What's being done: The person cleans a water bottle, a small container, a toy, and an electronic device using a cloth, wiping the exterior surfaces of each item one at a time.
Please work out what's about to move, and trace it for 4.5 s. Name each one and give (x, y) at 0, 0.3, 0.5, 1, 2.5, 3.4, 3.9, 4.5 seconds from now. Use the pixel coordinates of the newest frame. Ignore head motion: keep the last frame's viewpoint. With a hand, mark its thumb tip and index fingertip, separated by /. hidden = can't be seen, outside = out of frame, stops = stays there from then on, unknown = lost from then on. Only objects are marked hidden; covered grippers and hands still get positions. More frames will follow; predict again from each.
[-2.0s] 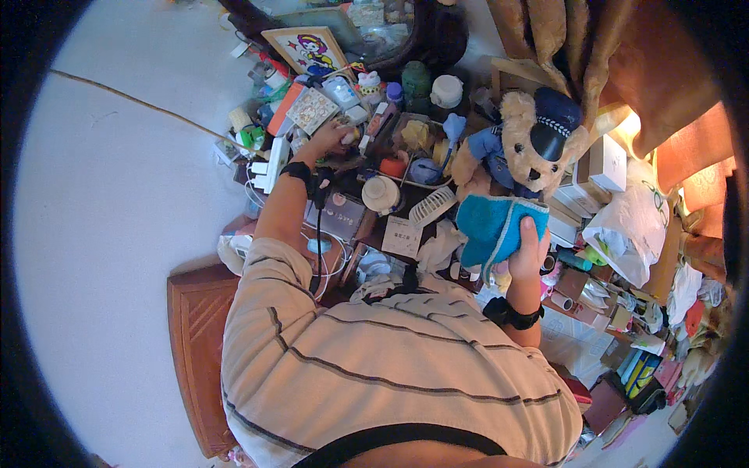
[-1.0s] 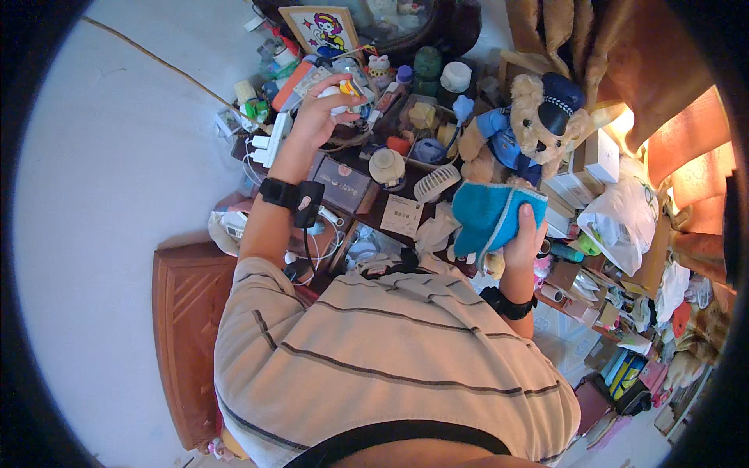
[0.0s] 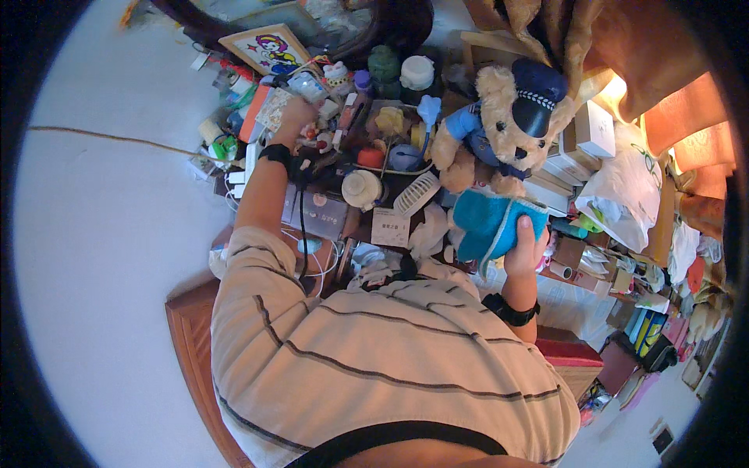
blue cleaning cloth: (494, 227) (505, 221) (510, 214) (471, 230) (273, 377) (310, 403) (318, 392) (326, 390)
small white and grey retail box: (307, 85) (307, 85) (307, 77) (256, 91) (264, 453) outside outside outside
left hand: (323, 104)/(306, 104) (311, 88)/(296, 91) (319, 90)/(290, 86) (272, 84)/(268, 77) (239, 367)/(248, 349) (278, 402)/(249, 388) (300, 388)/(258, 386) (309, 374)/(266, 383)
right hand: (522, 219)/(510, 205) (533, 215)/(522, 202) (535, 210)/(526, 197) (487, 206)/(489, 182) (300, 380)/(285, 392) (272, 402)/(263, 399) (271, 390)/(265, 384) (279, 387)/(277, 379)

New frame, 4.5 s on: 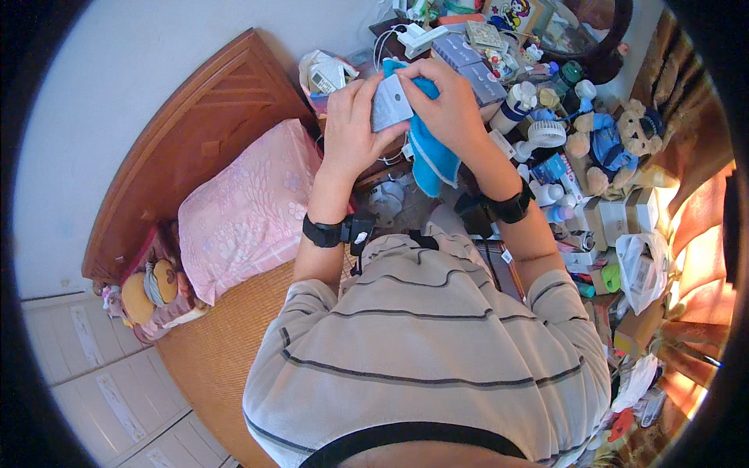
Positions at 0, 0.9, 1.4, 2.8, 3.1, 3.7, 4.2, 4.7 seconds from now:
blue cleaning cloth: (428, 143) (436, 164) (429, 142) (428, 133) (431, 165) (420, 125) (418, 118) (434, 122)
small white and grey retail box: (391, 103) (376, 95) (397, 101) (418, 79) (397, 77) (388, 72) (390, 70) (395, 70)
left hand: (407, 127)/(379, 75) (403, 115)/(360, 65) (374, 97)/(408, 80) (387, 53)/(427, 60) (353, 44)/(413, 49) (344, 69)/(388, 51) (345, 67)/(386, 51) (353, 52)/(408, 38)
right hand: (403, 83)/(408, 78) (409, 119)/(415, 113) (417, 108)/(427, 97) (416, 116)/(417, 106) (412, 153)/(413, 143) (418, 97)/(429, 84) (409, 103)/(417, 94) (434, 98)/(443, 90)

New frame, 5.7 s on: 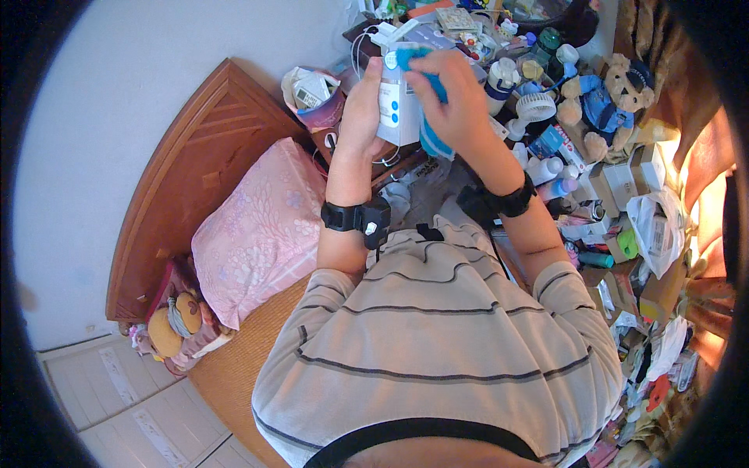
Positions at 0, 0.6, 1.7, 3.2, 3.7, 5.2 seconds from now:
blue cleaning cloth: (428, 99) (434, 122) (413, 167) (423, 117) (415, 113) (423, 124)
small white and grey retail box: (397, 103) (403, 110) (371, 93) (392, 87) (392, 95) (399, 94)
left hand: (369, 59)/(406, 65) (376, 62)/(413, 70) (309, 92)/(380, 67) (362, 70)/(395, 54) (365, 69)/(400, 61) (370, 74)/(407, 67)
right hand: (412, 80)/(418, 66) (411, 106)/(417, 98) (392, 154)/(397, 143) (414, 63)/(421, 59) (403, 62)/(412, 55) (414, 84)/(425, 73)

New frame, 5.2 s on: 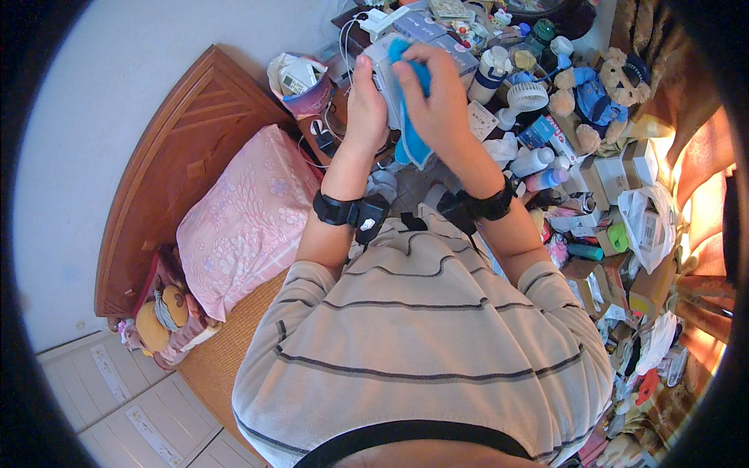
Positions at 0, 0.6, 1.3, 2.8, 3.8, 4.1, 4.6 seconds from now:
blue cleaning cloth: (410, 108) (398, 100) (388, 135) (416, 124) (413, 77) (409, 73) (447, 34)
small white and grey retail box: (385, 77) (375, 78) (357, 77) (363, 89) (379, 95) (382, 73) (407, 80)
left hand: (355, 56)/(394, 50) (342, 55)/(382, 54) (325, 59)/(362, 55) (326, 66)/(376, 61) (363, 65)/(390, 60) (360, 57)/(397, 56) (402, 56)/(414, 50)
right hand: (401, 66)/(413, 55) (375, 96)/(379, 84) (367, 124)/(370, 112) (430, 86)/(434, 80) (403, 125)/(395, 89) (396, 141)/(392, 91) (426, 88)/(459, 33)

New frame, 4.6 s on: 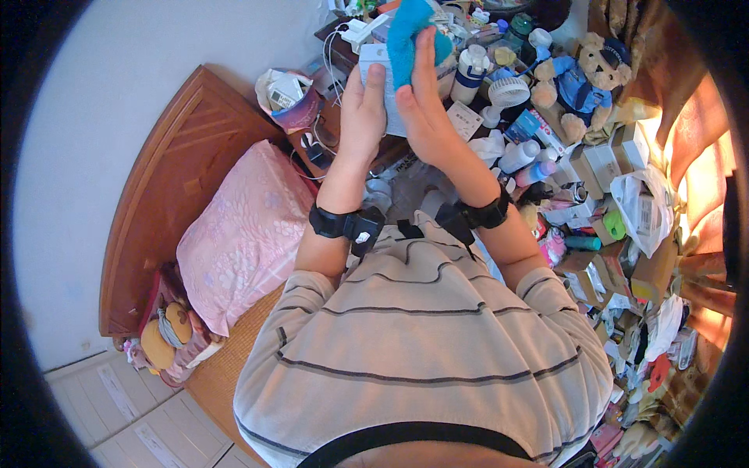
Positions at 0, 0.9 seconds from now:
blue cleaning cloth: (412, 37) (401, 67)
small white and grey retail box: (382, 87) (366, 85)
left hand: (374, 64)/(387, 57) (343, 63)/(368, 61)
right hand: (396, 92)/(425, 35) (392, 102)/(390, 83)

